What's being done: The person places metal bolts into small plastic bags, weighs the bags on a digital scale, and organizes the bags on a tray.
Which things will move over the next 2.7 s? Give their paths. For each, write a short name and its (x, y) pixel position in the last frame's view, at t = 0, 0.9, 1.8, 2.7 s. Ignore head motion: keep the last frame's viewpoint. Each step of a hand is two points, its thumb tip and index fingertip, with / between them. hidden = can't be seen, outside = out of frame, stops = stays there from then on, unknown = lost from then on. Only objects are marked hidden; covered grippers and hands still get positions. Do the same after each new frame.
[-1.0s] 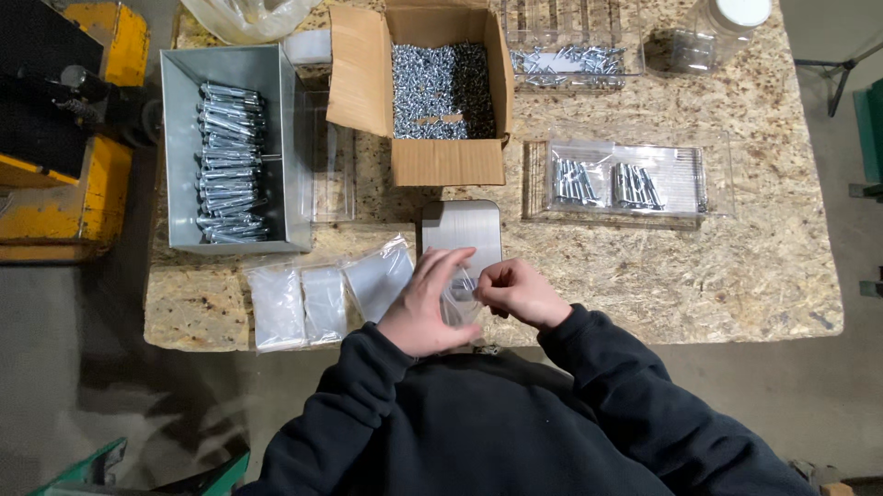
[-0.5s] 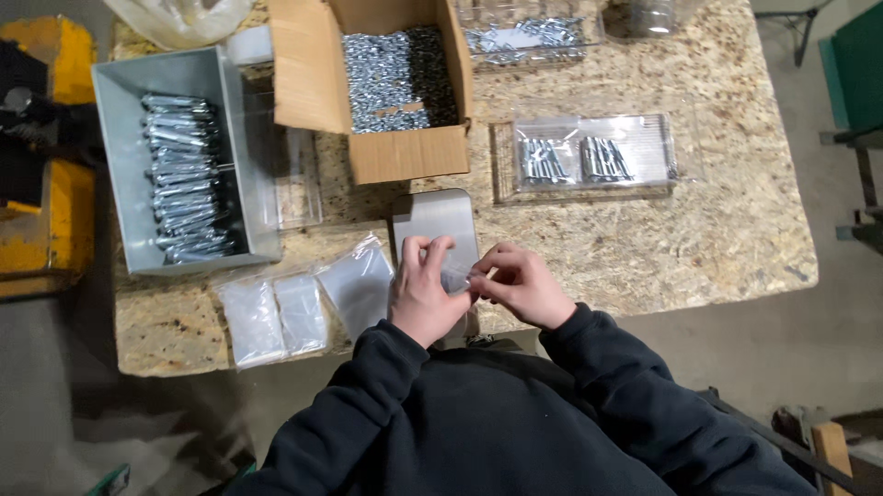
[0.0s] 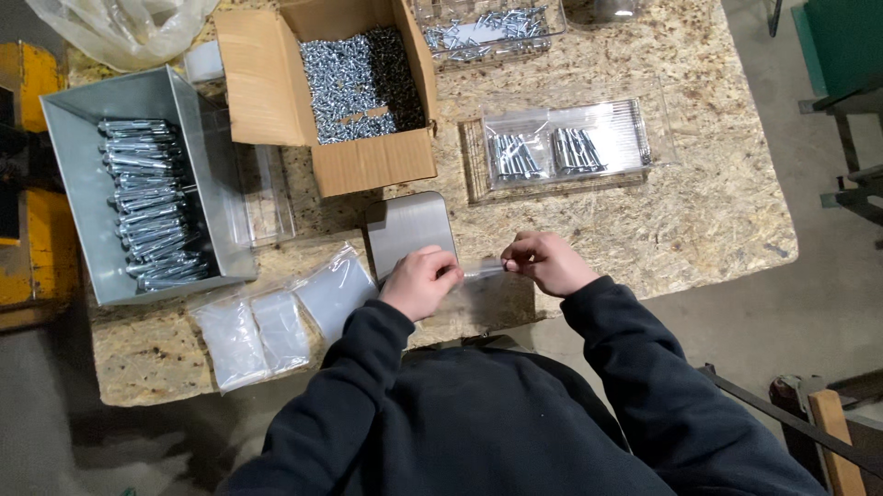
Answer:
small clear plastic bag: (481, 274) (505, 251) (491, 242) (491, 242)
left hand: (458, 275)/(452, 281) (480, 255)/(476, 250) (306, 300)/(298, 283) (154, 226)/(163, 222)
right hand: (505, 265)/(511, 266) (530, 241)/(524, 235) (533, 231)/(528, 201) (411, 276)/(389, 268)

